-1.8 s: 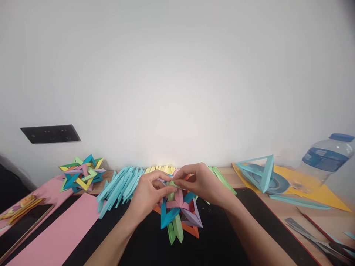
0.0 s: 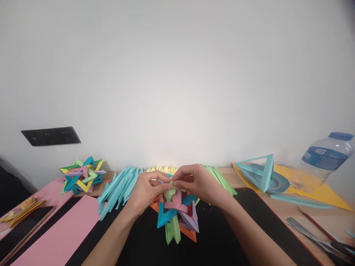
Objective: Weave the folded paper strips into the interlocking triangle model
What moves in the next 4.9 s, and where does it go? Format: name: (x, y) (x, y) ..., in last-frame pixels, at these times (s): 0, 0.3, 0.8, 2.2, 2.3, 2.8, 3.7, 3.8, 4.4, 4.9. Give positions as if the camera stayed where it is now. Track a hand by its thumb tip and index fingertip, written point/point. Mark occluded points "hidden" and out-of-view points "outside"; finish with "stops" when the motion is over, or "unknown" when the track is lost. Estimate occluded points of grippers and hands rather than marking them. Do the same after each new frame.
multicolored interlocking triangle paper model with orange struts: (175, 208) (175, 209) (175, 207) (175, 206) (174, 206) (174, 207) (173, 208) (173, 208) (175, 208) (181, 203)
left hand: (176, 184)/(172, 186) (176, 185)/(172, 186) (176, 183)/(172, 184) (175, 188)/(170, 180) (174, 187)/(171, 181) (172, 186)/(170, 179) (171, 188)/(168, 185) (171, 187)/(167, 182) (170, 190)/(169, 185) (177, 197)/(180, 185)
right hand: (176, 184)/(173, 187) (176, 185)/(173, 186) (175, 183)/(173, 185) (173, 177)/(172, 183) (173, 176)/(171, 182) (172, 177)/(171, 182) (172, 182)/(162, 183) (172, 181)/(163, 184) (173, 182)/(165, 186) (181, 178)/(177, 181)

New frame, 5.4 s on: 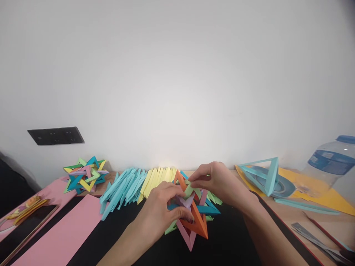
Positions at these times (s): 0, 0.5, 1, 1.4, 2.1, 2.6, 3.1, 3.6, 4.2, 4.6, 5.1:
multicolored interlocking triangle paper model with orange struts: (189, 208) (184, 211) (170, 205) (172, 203) (179, 204) stops
left hand: (193, 211)/(191, 204) (184, 195)/(179, 182) (163, 185)/(164, 185) (165, 186)/(168, 188) (164, 201)/(169, 204) (163, 202)/(168, 205) (166, 205)/(169, 209) (168, 208)/(173, 209) (168, 208)/(172, 211) (165, 205)/(167, 201) (161, 203)/(167, 205)
right hand: (194, 184)/(190, 185) (184, 186)/(180, 189) (190, 180)/(190, 182) (193, 200)/(191, 200) (196, 198)/(189, 194) (195, 203)/(187, 199) (193, 203)/(185, 202) (195, 199)/(186, 201) (195, 199)/(189, 203) (198, 200)/(195, 199) (199, 199)/(196, 201)

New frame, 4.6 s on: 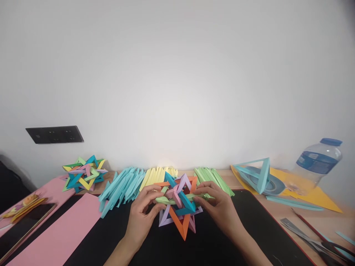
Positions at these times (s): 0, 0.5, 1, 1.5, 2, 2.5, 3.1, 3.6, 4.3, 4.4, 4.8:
left hand: (164, 202)/(167, 198) (161, 199)/(166, 202) (160, 198)/(162, 201) (166, 202)/(163, 202) (155, 200)/(153, 207) (145, 183)/(152, 179) (161, 203)/(163, 193) (163, 198)/(165, 192) (176, 191)/(180, 186) (176, 190)/(182, 183) (176, 186)/(179, 179)
right hand: (195, 196)/(192, 196) (196, 195)/(193, 198) (195, 201)/(194, 197) (201, 195)/(198, 182) (197, 195)/(193, 189) (191, 205)/(188, 196) (198, 194)/(192, 188) (195, 192)/(189, 190) (180, 195)/(179, 193) (178, 194)/(179, 192) (180, 187)/(181, 186)

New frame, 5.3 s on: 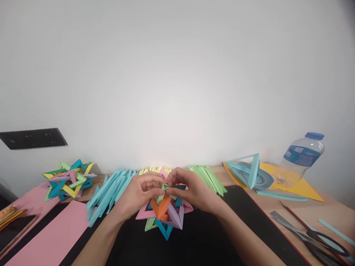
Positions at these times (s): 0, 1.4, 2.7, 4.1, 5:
right hand: (169, 193)/(168, 186) (170, 193)/(167, 186) (173, 191)/(166, 190) (171, 188)/(160, 186) (165, 183)/(161, 183)

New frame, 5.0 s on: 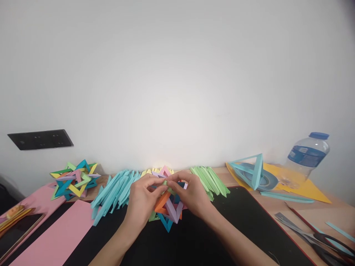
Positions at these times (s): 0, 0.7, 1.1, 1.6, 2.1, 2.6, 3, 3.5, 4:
multicolored interlocking triangle paper model with orange struts: (168, 201) (166, 203) (166, 201) (169, 190) (168, 189) (168, 190) (170, 192) (178, 204) (170, 205)
left hand: (168, 185)/(168, 183) (159, 187)/(165, 190) (158, 185)/(166, 189) (159, 177)/(155, 180) (153, 178)/(153, 179) (150, 178)/(159, 182) (155, 179)/(162, 178) (164, 182)/(172, 182) (166, 185)/(171, 178)
right hand: (169, 182)/(165, 182) (163, 190)/(164, 190) (162, 186)/(166, 187) (180, 182)/(179, 183) (183, 181)/(178, 184) (184, 184)/(179, 187) (185, 181)/(183, 185) (176, 187)/(167, 182) (172, 182)/(167, 182)

